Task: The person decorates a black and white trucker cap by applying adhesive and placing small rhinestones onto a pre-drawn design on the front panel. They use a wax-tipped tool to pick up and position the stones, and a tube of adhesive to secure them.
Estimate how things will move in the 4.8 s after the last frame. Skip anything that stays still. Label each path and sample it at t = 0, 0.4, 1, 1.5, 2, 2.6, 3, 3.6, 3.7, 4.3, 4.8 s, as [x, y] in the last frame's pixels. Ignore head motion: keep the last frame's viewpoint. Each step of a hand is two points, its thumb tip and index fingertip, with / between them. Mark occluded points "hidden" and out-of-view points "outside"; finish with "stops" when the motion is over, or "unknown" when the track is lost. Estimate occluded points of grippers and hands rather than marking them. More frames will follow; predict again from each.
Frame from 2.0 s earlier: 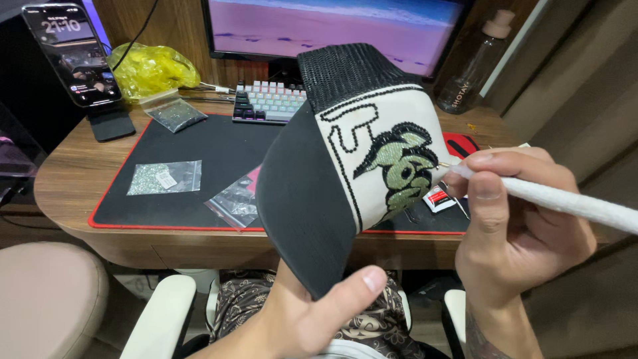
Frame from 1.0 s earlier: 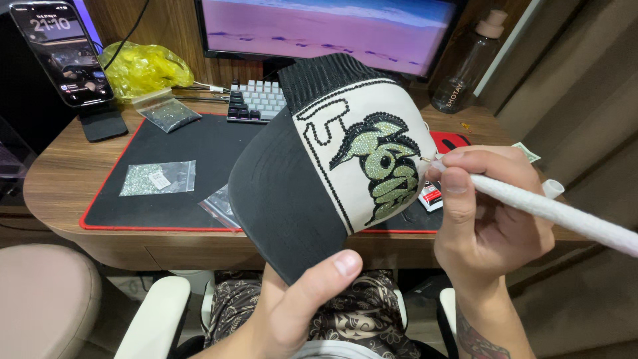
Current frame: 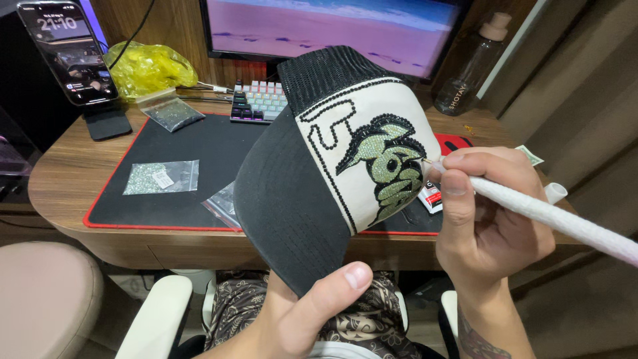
black and white trucker cap: [334, 165] [333, 164] [333, 166] [331, 161] [277, 133] [196, 106] [203, 104] [209, 108] stops
white rhinestone picker pen with pink end: [540, 211] [540, 211] [541, 210] [544, 198] [480, 141] [353, 148] [350, 147] [350, 147] [350, 147] [340, 158] [336, 160]
left hand: [366, 267]/[377, 188] [364, 267]/[375, 189] [363, 266]/[377, 190] [350, 254]/[362, 191] [270, 173]/[287, 161] [193, 128]/[215, 108] [214, 135]/[234, 110] [226, 138]/[236, 112] [224, 138]/[233, 110] [226, 137]/[241, 112] [228, 136]/[241, 109]
right hand: [457, 170]/[455, 170] [456, 168]/[453, 170] [454, 168]/[450, 168] [468, 164]/[461, 163] [429, 130]/[424, 134] [332, 160]/[333, 164] [328, 165]/[327, 166] [331, 164]/[333, 167] [331, 164]/[331, 166] [320, 178]/[320, 178] [316, 179]/[318, 180]

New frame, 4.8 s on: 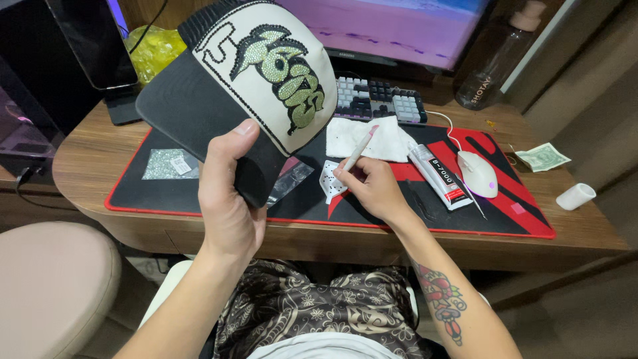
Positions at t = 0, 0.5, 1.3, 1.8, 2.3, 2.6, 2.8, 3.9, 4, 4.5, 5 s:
black and white trucker cap: [241, 96] [244, 97] [306, 132] [345, 136] [360, 142] [365, 143] [373, 145] [362, 146] stops
white rhinestone picker pen with pink end: [357, 153] [356, 152] [455, 121] [537, 154] [558, 182] [577, 180] [578, 179] [561, 200] [561, 202] [559, 202] [555, 200]
left hand: [257, 125]/[270, 97] [259, 123]/[279, 100] [326, 154]/[324, 131] [364, 202]/[367, 156] [388, 225]/[399, 166] [396, 234]/[403, 172] [406, 245]/[408, 174] [380, 233]/[392, 170] [382, 233]/[394, 168] [386, 237]/[396, 165] [387, 239]/[396, 165]
right hand: [336, 172]/[337, 173] [337, 174]/[337, 174] [419, 129]/[413, 133] [459, 140]/[455, 146] [475, 151]/[469, 149] [490, 147]/[487, 144] [487, 146]/[488, 144] [473, 155]/[471, 154] stops

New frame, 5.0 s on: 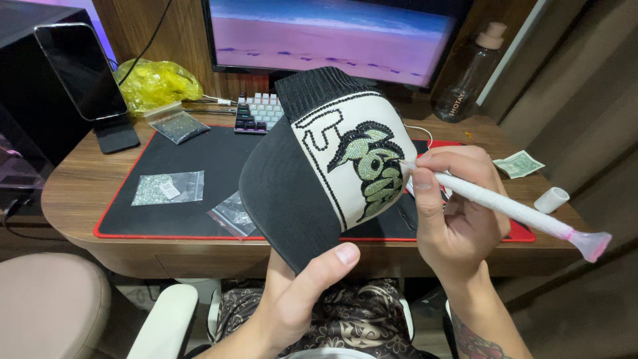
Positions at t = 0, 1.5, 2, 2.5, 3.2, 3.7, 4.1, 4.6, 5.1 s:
black and white trucker cap: [327, 166] [323, 181] [314, 176] [282, 149] [243, 137] [249, 146] [243, 145] stops
white rhinestone picker pen with pink end: [502, 204] [505, 173] [477, 172] [465, 166] [402, 160] [365, 157] [357, 159] [347, 161] [333, 151]
left hand: [353, 248]/[360, 181] [296, 194]/[315, 171] [305, 195]/[325, 170] [268, 167]/[289, 141] [220, 153]/[238, 141] [223, 160]/[239, 147] [217, 159]/[234, 147] [221, 155]/[242, 146] [223, 154]/[243, 146]
right hand: [427, 169]/[427, 166] [438, 154]/[437, 153] [414, 156]/[411, 154] [405, 150]/[405, 143] [366, 163]/[364, 165] [344, 167]/[344, 177] [336, 173]/[336, 178] [329, 171]/[328, 174] [317, 165]/[321, 171]

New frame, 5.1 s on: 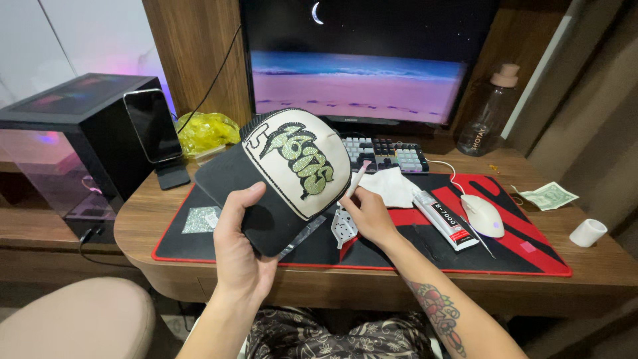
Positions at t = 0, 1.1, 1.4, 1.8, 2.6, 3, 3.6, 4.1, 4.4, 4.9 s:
black and white trucker cap: [277, 179] [284, 183] [283, 182] [302, 187] [343, 199] [341, 192] stops
white rhinestone picker pen with pink end: [354, 184] [356, 181] [362, 182] [446, 165] [491, 186] [483, 193] [504, 200] [497, 215] [496, 214] [491, 213]
left hand: [262, 184]/[277, 178] [267, 189]/[279, 180] [266, 190]/[277, 184] [296, 203]/[301, 181] [348, 240]/[348, 206] [348, 240]/[344, 202] [342, 240]/[353, 199] [358, 256]/[370, 209] [362, 256]/[375, 205] [363, 258]/[363, 202]
right hand: [340, 197]/[344, 202] [341, 199]/[345, 208] [349, 195]/[346, 198] [419, 168]/[412, 175] [433, 176]/[428, 175] [426, 180]/[423, 180] [442, 182]/[438, 187] [432, 192]/[431, 189] stops

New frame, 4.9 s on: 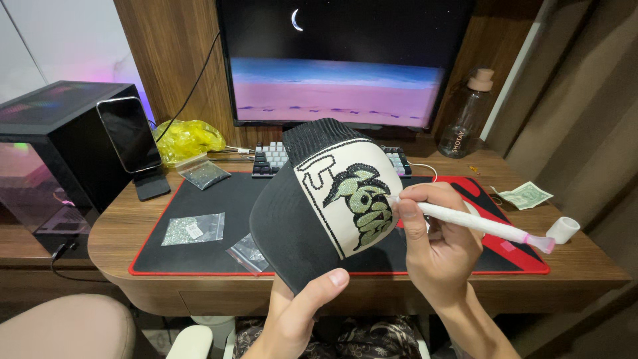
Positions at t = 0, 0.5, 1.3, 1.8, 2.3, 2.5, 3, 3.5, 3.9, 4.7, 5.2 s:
left hand: [344, 272]/[344, 213] [344, 273]/[348, 219] [342, 274]/[350, 220] [342, 278]/[346, 225] [345, 277]/[349, 220] [345, 281]/[345, 222] [350, 282]/[349, 225] [350, 283]/[348, 223] [347, 283]/[345, 223] [334, 267]/[348, 220] [335, 269]/[347, 222]

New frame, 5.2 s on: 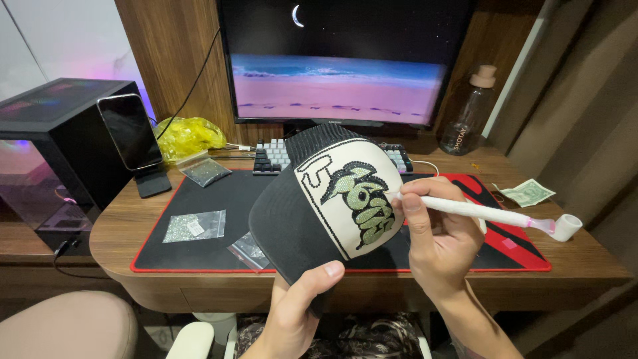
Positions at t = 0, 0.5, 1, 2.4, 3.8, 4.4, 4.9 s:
black and white trucker cap: [326, 207] [325, 207] [295, 194] [273, 184] [247, 171] [273, 187] [270, 195]
white rhinestone picker pen with pink end: [472, 209] [468, 207] [446, 221] [355, 240] [384, 272] [406, 307] [411, 301]
left hand: [336, 266]/[347, 219] [336, 265]/[346, 217] [346, 244]/[320, 196] [327, 227]/[309, 205] [241, 191]/[230, 181] [320, 260]/[308, 227] [329, 287]/[330, 247]
right hand: [410, 194]/[408, 193] [407, 192]/[405, 192] [400, 190]/[395, 186] [332, 249]/[323, 219] [359, 257]/[343, 250] [381, 305]/[380, 277] [403, 303]/[390, 292]

